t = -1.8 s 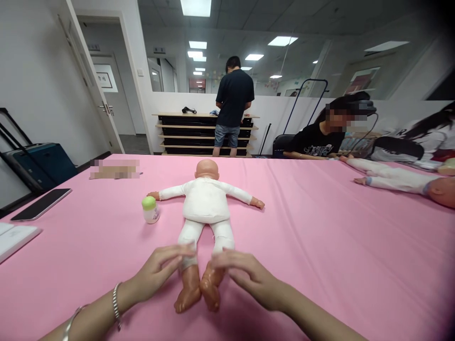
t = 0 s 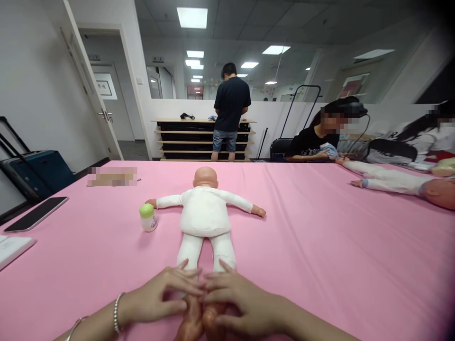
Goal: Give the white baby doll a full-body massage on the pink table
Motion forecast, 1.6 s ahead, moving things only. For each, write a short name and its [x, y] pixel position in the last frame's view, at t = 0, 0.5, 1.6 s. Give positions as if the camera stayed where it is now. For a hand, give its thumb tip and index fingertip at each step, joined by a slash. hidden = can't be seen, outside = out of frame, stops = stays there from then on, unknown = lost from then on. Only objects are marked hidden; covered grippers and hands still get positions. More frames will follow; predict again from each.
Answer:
left hand: [190, 300]/[205, 289] [193, 307]/[204, 312] [198, 214]/[203, 215]
right hand: [214, 312]/[199, 301] [220, 309]/[204, 307] [215, 213]/[207, 213]

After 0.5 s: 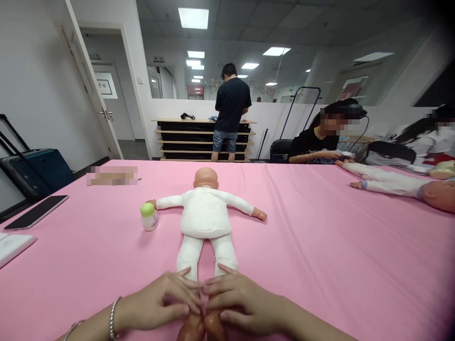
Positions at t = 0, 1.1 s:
left hand: [193, 305]/[204, 311] [198, 213]/[203, 215]
right hand: [220, 308]/[204, 306] [215, 213]/[207, 213]

